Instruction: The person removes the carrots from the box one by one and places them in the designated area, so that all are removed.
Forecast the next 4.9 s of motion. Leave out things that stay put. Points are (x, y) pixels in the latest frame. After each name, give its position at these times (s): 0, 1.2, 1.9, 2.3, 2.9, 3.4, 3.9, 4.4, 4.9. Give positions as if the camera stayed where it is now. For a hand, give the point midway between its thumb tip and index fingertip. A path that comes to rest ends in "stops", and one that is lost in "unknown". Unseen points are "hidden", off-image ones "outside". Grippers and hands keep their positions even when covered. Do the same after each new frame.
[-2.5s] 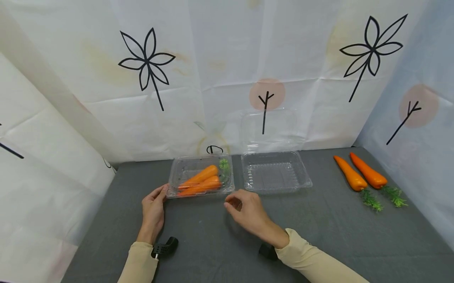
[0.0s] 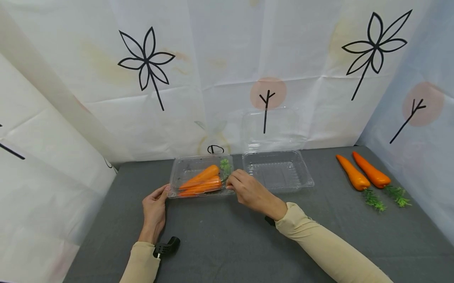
right hand: (226, 188) (227, 193) (201, 198) (179, 199) (175, 195) (176, 194) (176, 190) stops

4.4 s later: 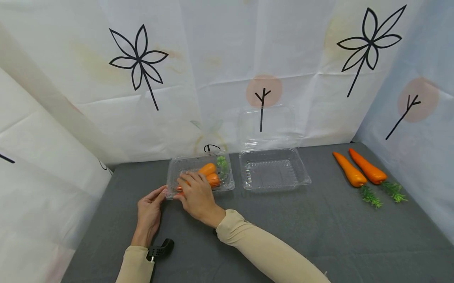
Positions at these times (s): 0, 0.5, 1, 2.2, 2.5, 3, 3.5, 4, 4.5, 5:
left hand: (165, 188) (164, 188) (165, 187) (165, 187) (166, 187) (164, 188) (165, 188) (165, 192) (168, 195) (168, 196)

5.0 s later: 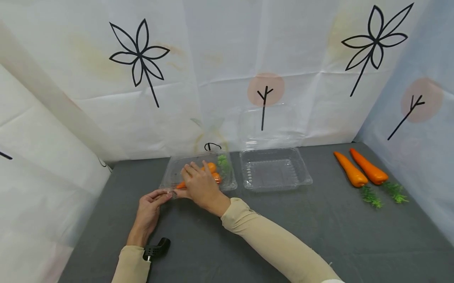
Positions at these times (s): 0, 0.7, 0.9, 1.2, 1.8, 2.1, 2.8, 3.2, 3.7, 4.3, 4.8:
clear plastic clamshell box: (199, 172) (200, 168) (200, 166) (200, 162) stops
dark orange carrot: (204, 183) (204, 183) (204, 183) (204, 183) (204, 183) (204, 183) (198, 188) (199, 188) (199, 189) (197, 180) (211, 164)
right hand: (176, 183) (191, 158) (200, 145) (210, 126) (216, 116) (218, 117) (202, 180) (201, 188) (201, 191) (199, 180) (216, 166)

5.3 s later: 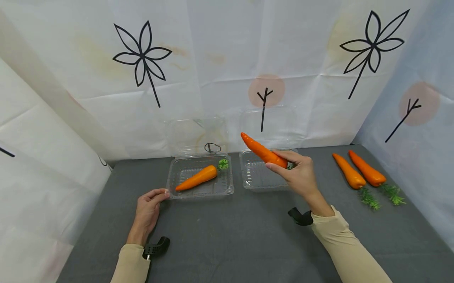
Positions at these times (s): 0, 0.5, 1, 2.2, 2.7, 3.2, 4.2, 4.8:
dark orange carrot: (266, 154) (311, 155) (327, 167) (335, 173) (337, 177) stops
right hand: (270, 159) (315, 160) (331, 170) (335, 174) (300, 167) (257, 172) (205, 181) (201, 181)

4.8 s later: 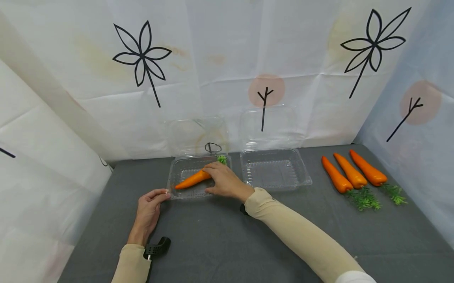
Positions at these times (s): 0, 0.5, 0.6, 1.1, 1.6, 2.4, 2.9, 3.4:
light orange carrot: (199, 178) (198, 177) (198, 177) (200, 184) (199, 181) (228, 157) (286, 154) (324, 165)
right hand: (202, 181) (201, 180) (202, 180) (203, 187) (200, 181) (231, 160) (289, 157) (327, 169)

